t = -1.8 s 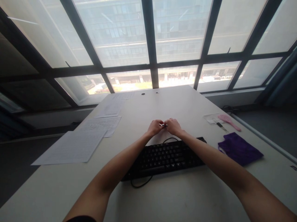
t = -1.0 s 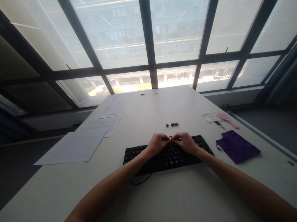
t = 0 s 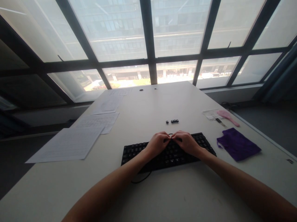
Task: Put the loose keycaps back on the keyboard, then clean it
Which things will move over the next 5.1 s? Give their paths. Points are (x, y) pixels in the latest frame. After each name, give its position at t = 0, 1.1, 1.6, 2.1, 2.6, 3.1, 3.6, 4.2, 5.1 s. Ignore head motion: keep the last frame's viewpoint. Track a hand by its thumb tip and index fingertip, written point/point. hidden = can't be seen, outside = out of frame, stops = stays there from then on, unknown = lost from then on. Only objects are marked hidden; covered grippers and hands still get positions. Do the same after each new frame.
black keycap: (167, 122) (167, 122) (167, 122) (167, 122) (166, 124) (174, 136) (177, 138) hidden hidden
black keycap: (172, 121) (172, 121) (172, 121) (172, 121) (172, 121) (176, 128) (181, 135) (179, 137) hidden
left hand: (171, 140)/(173, 141) (172, 144)/(174, 142) (171, 143)/(173, 142) (168, 124)/(169, 120) (166, 125)/(167, 124) (173, 136)/(175, 135) (176, 139)/(179, 138) (178, 139)/(179, 139) (177, 131)/(177, 130)
right hand: (173, 139)/(171, 141) (177, 141)/(171, 143) (176, 140)/(171, 143) (173, 121)/(171, 121) (175, 118)/(172, 118) (173, 121)/(172, 124) (182, 134)/(180, 135) (182, 136)/(180, 139) (183, 126)/(181, 126)

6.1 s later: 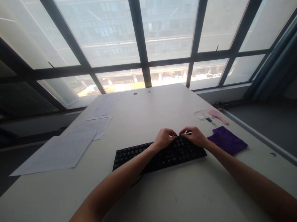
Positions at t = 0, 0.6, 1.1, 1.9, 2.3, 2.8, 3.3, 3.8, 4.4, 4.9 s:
black keyboard: (160, 155) (160, 155) (160, 155) (160, 155) (156, 142) (153, 134) (154, 134) (154, 133) (160, 116) (161, 119)
left hand: (176, 137)/(178, 137) (176, 138)/(179, 139) (180, 143)/(178, 143) (125, 176)/(120, 155) (129, 159)/(123, 141) (131, 148)/(125, 134) (130, 146)/(122, 133) (130, 144)/(122, 134) (142, 125)/(135, 118) (158, 136)/(163, 129)
right hand: (182, 135)/(180, 134) (181, 137)/(179, 139) (185, 140)/(178, 141) (197, 144)/(195, 136) (185, 135)/(186, 128) (181, 127)/(182, 122) (182, 127)/(182, 121) (176, 133)/(180, 122) (179, 115)/(183, 108) (217, 145)/(218, 138)

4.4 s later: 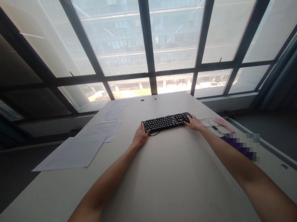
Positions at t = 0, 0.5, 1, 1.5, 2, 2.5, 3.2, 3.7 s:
purple cloth pouch: (239, 146) (235, 152) (192, 152) (125, 169) (94, 212) (185, 165) (247, 153) (248, 152)
left hand: (149, 130)/(143, 123) (165, 141)/(170, 134) (187, 159)/(188, 146) (121, 180)/(121, 165) outside/(87, 208) (184, 174)/(181, 156) (196, 176)/(201, 160) (154, 160)/(152, 148)
right hand: (185, 121)/(188, 115) (224, 153)/(225, 146) (187, 150)/(187, 141) (118, 174)/(118, 159) outside/(79, 204) (183, 164)/(177, 151) (238, 148)/(243, 142) (168, 149)/(167, 139)

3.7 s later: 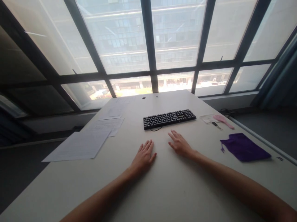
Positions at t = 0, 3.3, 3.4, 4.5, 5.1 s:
left hand: (156, 153)/(154, 142) (184, 165)/(192, 158) (184, 165)/(191, 158) (186, 165)/(192, 159) (181, 160)/(185, 158)
right hand: (170, 143)/(169, 134) outside outside outside (178, 148)/(180, 144)

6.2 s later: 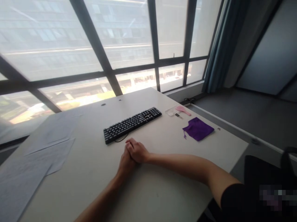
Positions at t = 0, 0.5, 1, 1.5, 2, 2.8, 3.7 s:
left hand: (136, 153)/(133, 144) (121, 150)/(123, 152) (121, 149)/(124, 152) (122, 150)/(126, 147) (123, 150)/(126, 147) (114, 147)/(106, 142) (110, 145)/(107, 140)
right hand: (128, 144)/(125, 143) (117, 148)/(119, 151) (122, 148)/(117, 151) (125, 150)/(117, 150) (125, 150)/(119, 152) (127, 146)/(120, 150) (154, 113)/(156, 111)

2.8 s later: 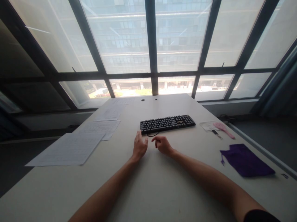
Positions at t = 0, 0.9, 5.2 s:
black keyboard: (168, 124) (166, 124) (161, 135)
purple cloth pouch: (247, 160) (247, 160) (164, 169)
pink brush and keycap puller: (223, 129) (223, 129) (217, 127)
left hand: (146, 137)/(141, 130) (144, 134)/(142, 130) (164, 165)/(167, 150)
right hand: (157, 142)/(151, 142) (188, 119)/(190, 118) (219, 133)/(221, 122)

